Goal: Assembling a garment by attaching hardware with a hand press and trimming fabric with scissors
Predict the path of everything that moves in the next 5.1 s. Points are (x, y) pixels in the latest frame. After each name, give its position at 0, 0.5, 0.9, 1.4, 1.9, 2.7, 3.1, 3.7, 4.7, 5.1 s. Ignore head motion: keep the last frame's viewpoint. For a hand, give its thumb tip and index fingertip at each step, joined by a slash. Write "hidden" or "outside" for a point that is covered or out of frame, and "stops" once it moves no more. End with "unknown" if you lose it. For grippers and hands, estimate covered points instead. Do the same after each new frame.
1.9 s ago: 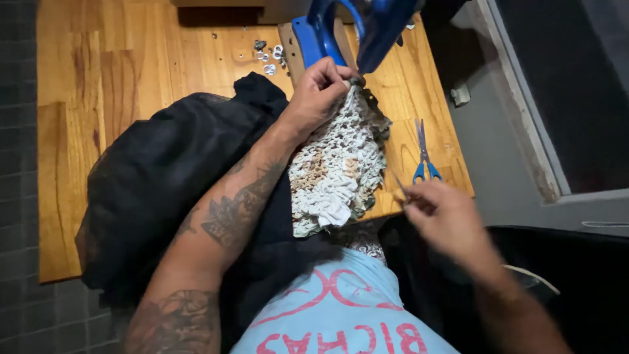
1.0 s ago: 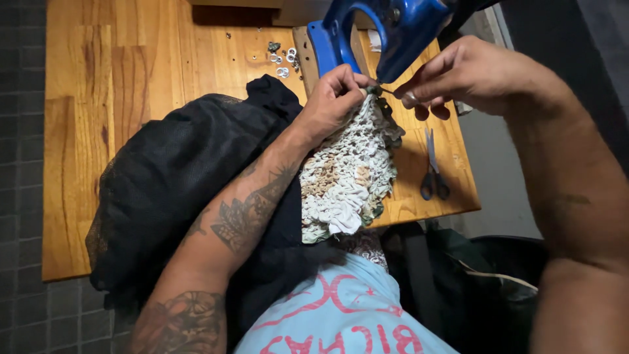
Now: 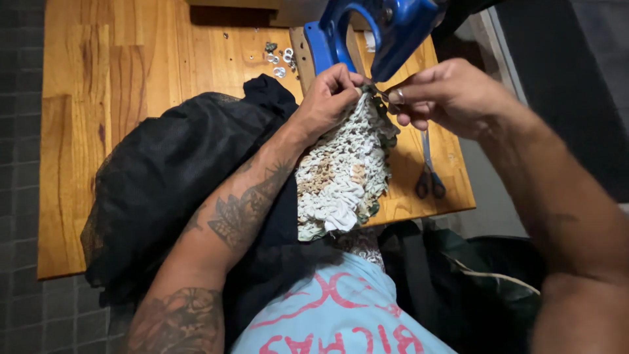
small silver scissors: (387, 95) (376, 112) (366, 108) (371, 112) (368, 106) (365, 107) (378, 119) (389, 110) hidden hidden
left hand: (357, 94)/(349, 95) (357, 93)/(349, 92) (358, 92)/(349, 92) (360, 93)/(349, 91) (356, 92)/(348, 93) (358, 95)/(348, 93) (357, 95)/(348, 95) (356, 95)/(350, 96) (366, 99)/(362, 93) (360, 99)/(364, 86)
right hand: (393, 101)/(413, 110) (379, 130)/(375, 116) (369, 128)/(370, 111) (380, 121)/(367, 107) (370, 126)/(366, 109) (364, 123)/(363, 106) (372, 130)/(371, 110) (386, 132)/(394, 128) (374, 90)/(374, 91) (377, 95)/(371, 89)

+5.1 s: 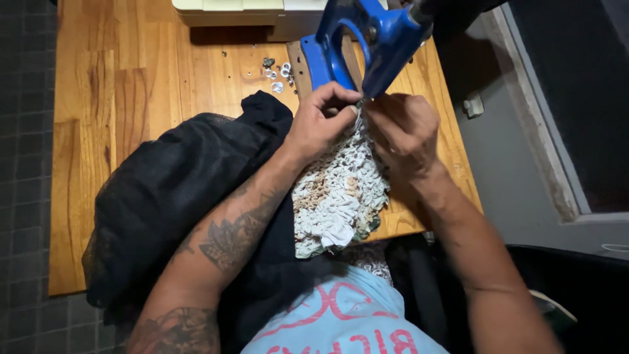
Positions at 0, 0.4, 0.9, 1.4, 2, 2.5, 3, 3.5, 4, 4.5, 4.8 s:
black garment with green and white ruched panel: (250, 199) (251, 195) (247, 194) (248, 193) (244, 195) (244, 196) (246, 195) (244, 200) (244, 208) stops
metal lever of the blue hand press: hidden hidden hidden hidden hidden hidden hidden hidden hidden (492, 1) (488, 16)
left hand: (355, 114)/(358, 101) (357, 111)/(356, 108) (362, 110)/(355, 111) (357, 111)/(360, 104) (356, 113)/(360, 107) (354, 115)/(359, 104) (358, 113)/(360, 99) (357, 121)/(358, 103) (354, 128)/(358, 109) (346, 122)/(350, 99) (344, 121)/(343, 100)
right hand: (369, 112)/(363, 105) (373, 124)/(364, 110) (371, 113)/(366, 108) (375, 115)/(363, 109) (373, 105)/(363, 108) (371, 106)/(360, 106) (368, 116)/(360, 106) (448, 8)/(442, 31) unknown

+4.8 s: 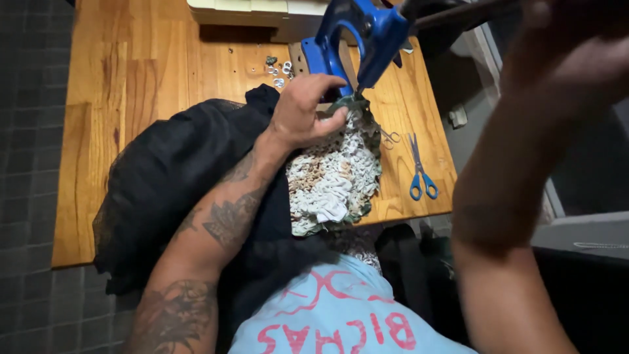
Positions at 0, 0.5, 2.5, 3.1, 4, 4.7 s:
metal lever of the blue hand press: (467, 14) (472, 49) hidden hidden hidden hidden
left hand: (344, 107)/(343, 89) (348, 112)/(345, 100) (342, 107)/(343, 102) (346, 112)/(354, 99) (346, 112)/(347, 104) (357, 134)/(366, 98)
right hand: (610, 17)/outside outside/(593, 101) outside (362, 111)/(360, 100) (411, 120)/(408, 117) (404, 122)/(400, 124)

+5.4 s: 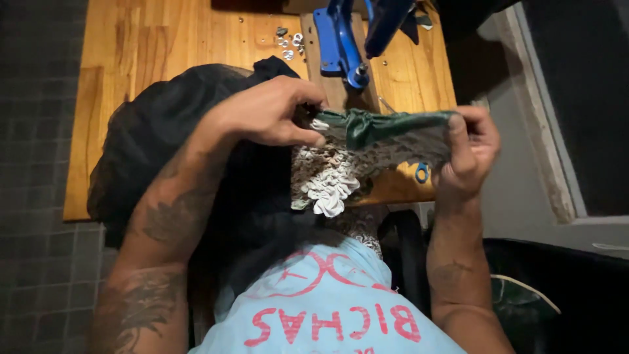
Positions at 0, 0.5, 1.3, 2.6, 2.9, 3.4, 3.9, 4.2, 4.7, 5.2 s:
black garment with green and white ruched panel: (260, 162) (236, 166) (236, 173) (212, 166) (211, 165) (215, 166) stops
left hand: (316, 145)/(316, 123) (238, 130)/(211, 87) (215, 128)/(213, 125) (253, 154)/(250, 156) (254, 157)/(253, 162) (248, 156)/(248, 162) (246, 156)/(247, 162) (246, 155)/(245, 160) (247, 156)/(246, 159) (247, 192)/(263, 178)
right hand: (450, 114)/(447, 115) (352, 225)/(347, 219) (321, 222)/(317, 216) (269, 158)/(266, 149) (257, 148)/(248, 150) (297, 126)/(299, 126) (308, 167)/(316, 168) (301, 206)/(299, 203) (306, 211)/(301, 205) (294, 248)/(289, 241)

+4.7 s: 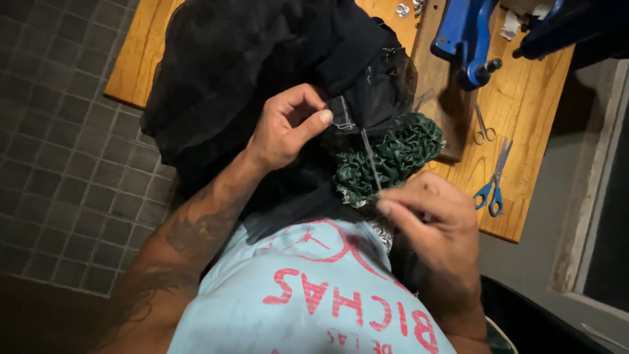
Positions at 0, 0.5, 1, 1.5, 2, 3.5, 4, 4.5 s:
black garment with green and white ruched panel: (290, 108) (295, 109) (295, 109) (295, 109) (295, 109) (295, 109) (295, 107) (283, 84)
blue-handled scissors: (495, 180) (495, 180) (495, 181) (479, 212) (371, 175) (515, 173) (516, 189) (516, 189)
left hand: (329, 113)/(325, 115) (331, 158)/(351, 148) (310, 152)/(314, 149) (312, 161)/(316, 156) (322, 166)/(325, 160) (363, 43)/(356, 35) (335, 27)/(316, 18) unknown
right hand: (378, 200)/(377, 193) (350, 233)/(348, 224) (490, 198)/(496, 181) (475, 237)/(487, 213) (384, 191)/(389, 169) (501, 175)/(513, 170) (371, 154)/(396, 103) (391, 138)/(422, 122)

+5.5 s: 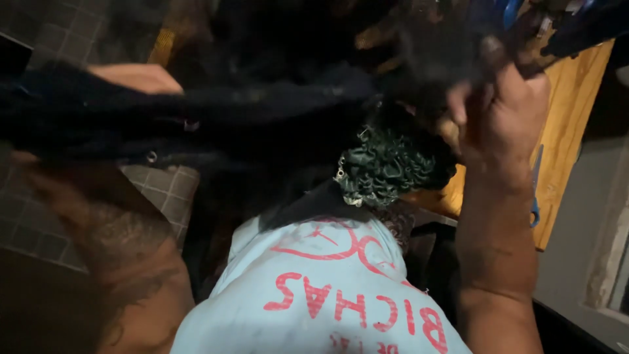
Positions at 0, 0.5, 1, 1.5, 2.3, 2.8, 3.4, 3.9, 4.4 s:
black garment with green and white ruched panel: (280, 113) (301, 103) (308, 105) (325, 104) (315, 115) (304, 116) stops
left hand: (127, 130)/(161, 105) outside unknown
right hand: (488, 41)/(473, 66) (366, 153)/(384, 136) (376, 181)/(398, 133) (469, 198)/(471, 181) (395, 235)/(397, 225) (374, 229)/(374, 215) (368, 191)/(372, 177) (345, 213)/(361, 190) (352, 184)/(356, 171)

